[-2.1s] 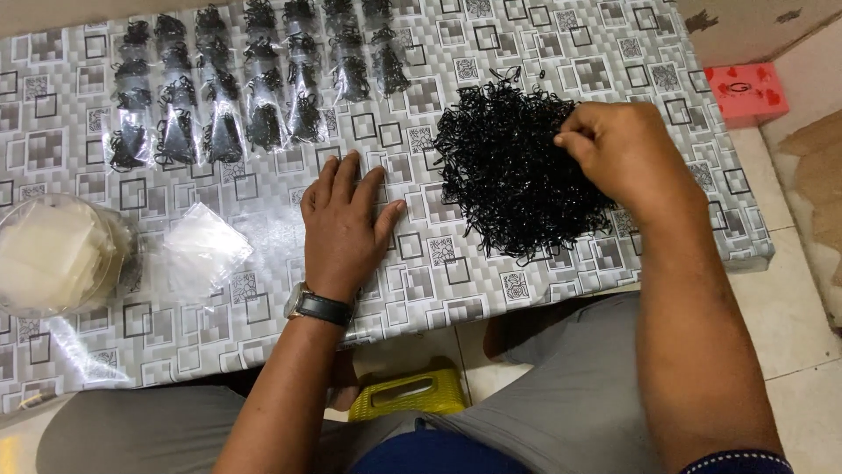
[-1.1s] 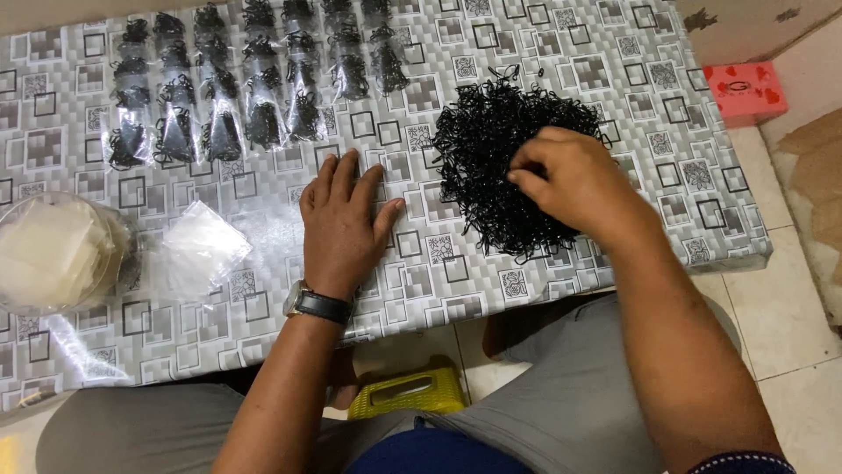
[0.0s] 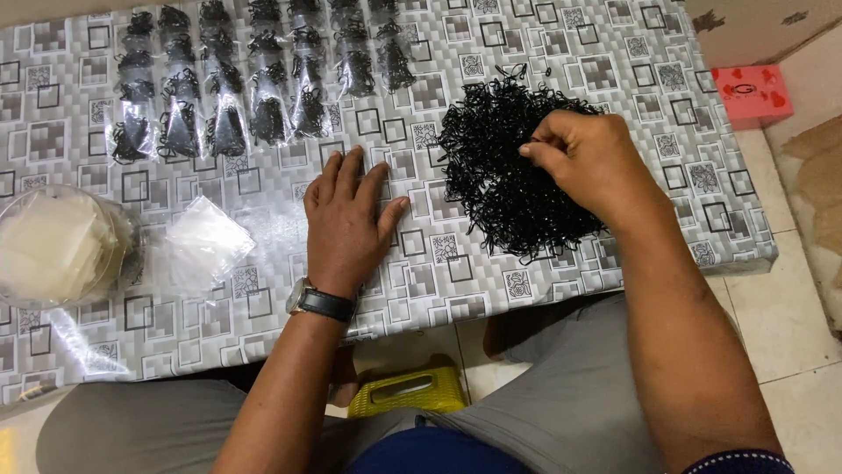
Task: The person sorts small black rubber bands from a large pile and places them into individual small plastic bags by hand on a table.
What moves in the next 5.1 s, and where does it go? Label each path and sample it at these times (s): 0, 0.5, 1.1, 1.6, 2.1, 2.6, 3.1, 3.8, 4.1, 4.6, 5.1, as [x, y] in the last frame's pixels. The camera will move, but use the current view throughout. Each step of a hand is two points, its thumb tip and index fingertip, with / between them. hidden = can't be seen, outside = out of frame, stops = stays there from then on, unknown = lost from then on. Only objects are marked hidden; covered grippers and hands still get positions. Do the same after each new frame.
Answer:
small clear plastic bag: hidden hidden hidden hidden hidden hidden [184, 296] [328, 270] [418, 232] [438, 204] [438, 208]
left hand: [406, 196]/[384, 167] [405, 197]/[385, 168] [403, 200]/[384, 166] [403, 200]/[385, 166] [342, 218]/[328, 184] [197, 290]/[182, 267] [176, 289]/[189, 280] [318, 246]/[321, 241] [418, 217]/[414, 224] [422, 190]/[425, 193] [422, 195]/[422, 192]
right hand: [533, 157]/[533, 156] [533, 169]/[528, 157] [575, 132]/[569, 127] [472, 171]/[481, 142] [616, 114]/[582, 98] [547, 160]/[544, 139] [545, 156]/[545, 132] [419, 253]/[401, 215] [427, 235]/[421, 228] [455, 184]/[452, 169] [454, 194]/[453, 192]

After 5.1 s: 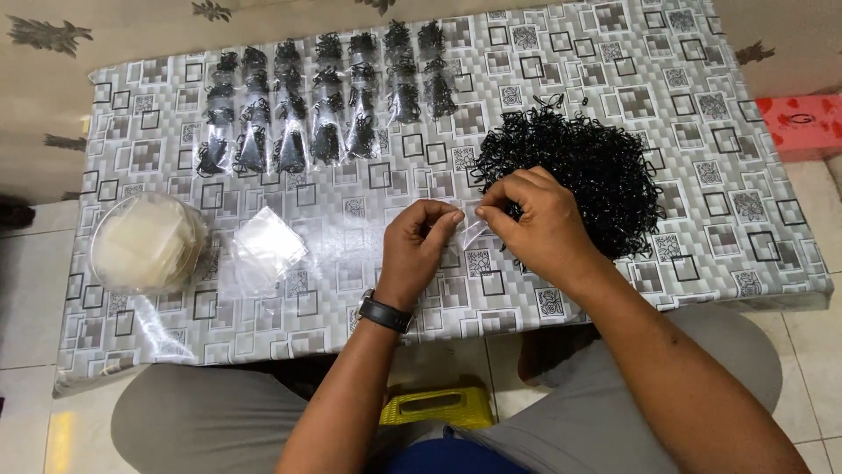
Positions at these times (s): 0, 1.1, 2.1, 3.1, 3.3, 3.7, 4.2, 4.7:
small clear plastic bag: [471, 224] [480, 225] [459, 200] [470, 207] stops
small bunch of black rubber bands: hidden hidden hidden [485, 208] [483, 209] [469, 211] stops
left hand: [457, 212]/[457, 209] [449, 218]/[473, 205] [458, 212]/[440, 176] [473, 221]/[455, 183] stops
right hand: [487, 211]/[486, 209] [492, 232]/[462, 226] [509, 210]/[507, 176] [498, 185]/[493, 179] [493, 190]/[486, 181] [520, 183]/[519, 164] [541, 179]/[535, 173] [506, 177]/[502, 166]

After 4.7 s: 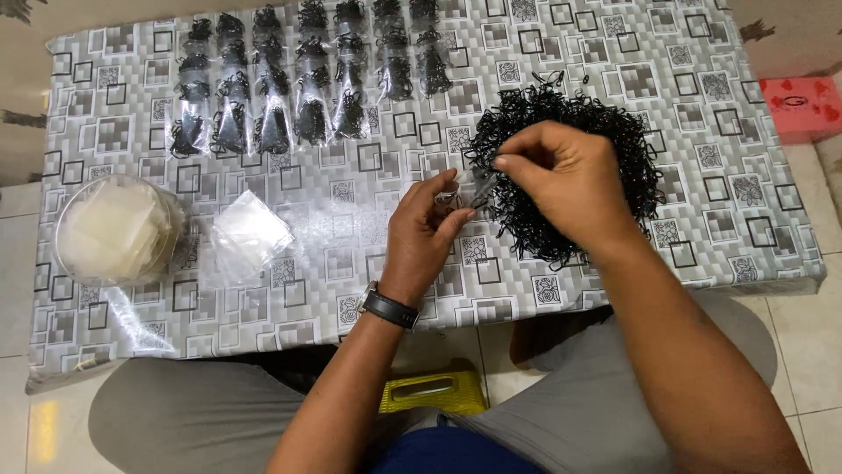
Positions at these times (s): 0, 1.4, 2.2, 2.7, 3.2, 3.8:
right hand: [504, 163]/[500, 151] [498, 219]/[488, 209] [554, 164]/[546, 160] [548, 168]/[555, 164] [570, 157]/[565, 145] [553, 167]/[554, 164]

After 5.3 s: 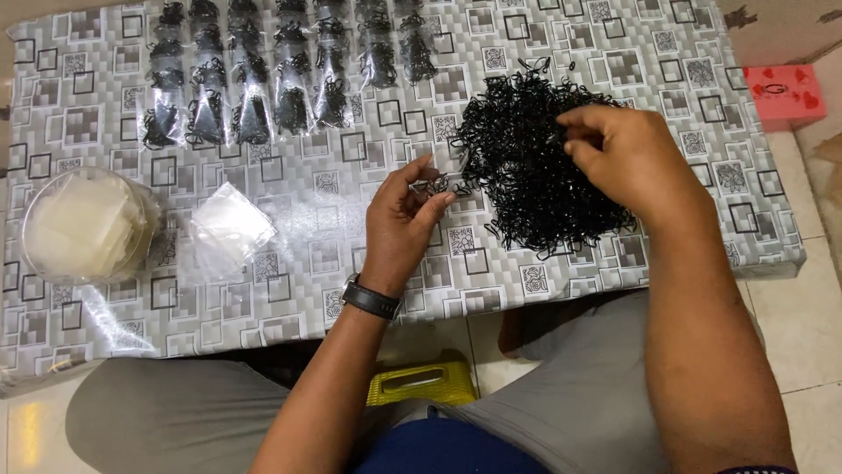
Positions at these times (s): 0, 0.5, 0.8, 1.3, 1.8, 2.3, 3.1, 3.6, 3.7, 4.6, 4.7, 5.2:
small clear plastic bag: [442, 180] [442, 180] [443, 180] [443, 181] [445, 180] [423, 175] stops
small bunch of black rubber bands: [438, 186] [439, 186] [439, 186] [437, 185] [441, 185] [417, 178] stops
left hand: [449, 195]/[425, 158] [450, 196]/[426, 157] [451, 195]/[426, 157] [454, 198]/[429, 153] [454, 195]/[426, 152] [430, 183]/[398, 147] [436, 187]/[407, 152] stops
right hand: [573, 152]/[560, 132] [576, 154]/[574, 145] [585, 130]/[571, 114] [603, 115]/[596, 76] unknown

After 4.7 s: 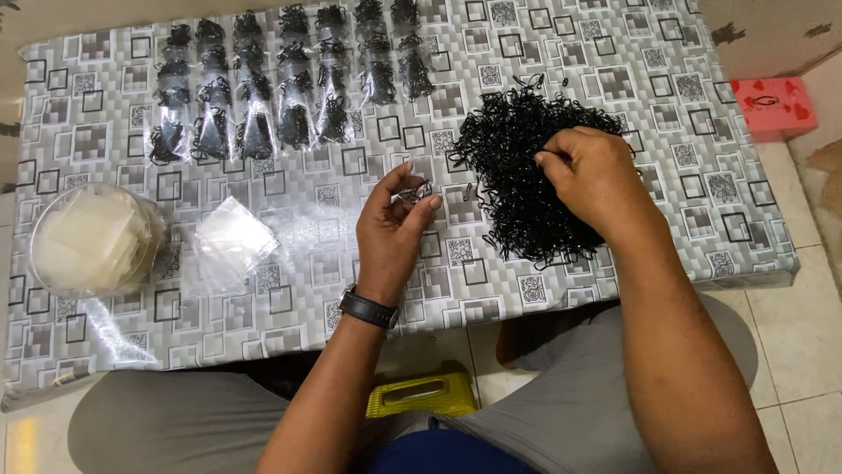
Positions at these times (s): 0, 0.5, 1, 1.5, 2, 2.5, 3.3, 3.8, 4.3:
right hand: [543, 162]/[544, 161] [533, 191]/[532, 170] [546, 158]/[537, 138] [558, 170]/[553, 162] [517, 170]/[514, 166] [541, 163]/[538, 154] [592, 214]/[589, 188] [575, 165]/[571, 136] [539, 151]/[539, 145]

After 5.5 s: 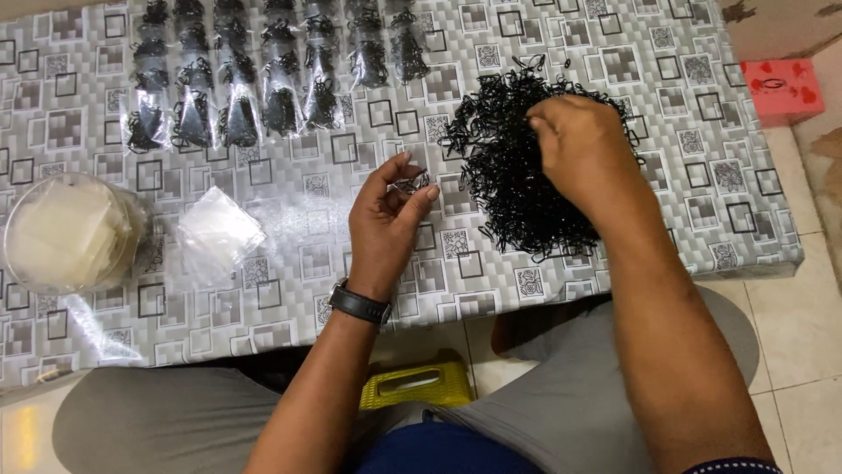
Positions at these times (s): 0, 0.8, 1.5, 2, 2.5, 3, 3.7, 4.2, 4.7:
right hand: [531, 132]/[524, 130] [475, 163]/[461, 166] [556, 165]/[561, 137] [553, 134]/[545, 110] [570, 162]/[564, 152] [533, 175]/[531, 156] [587, 131]/[599, 137] [580, 152]/[585, 136] [584, 128]/[590, 142]

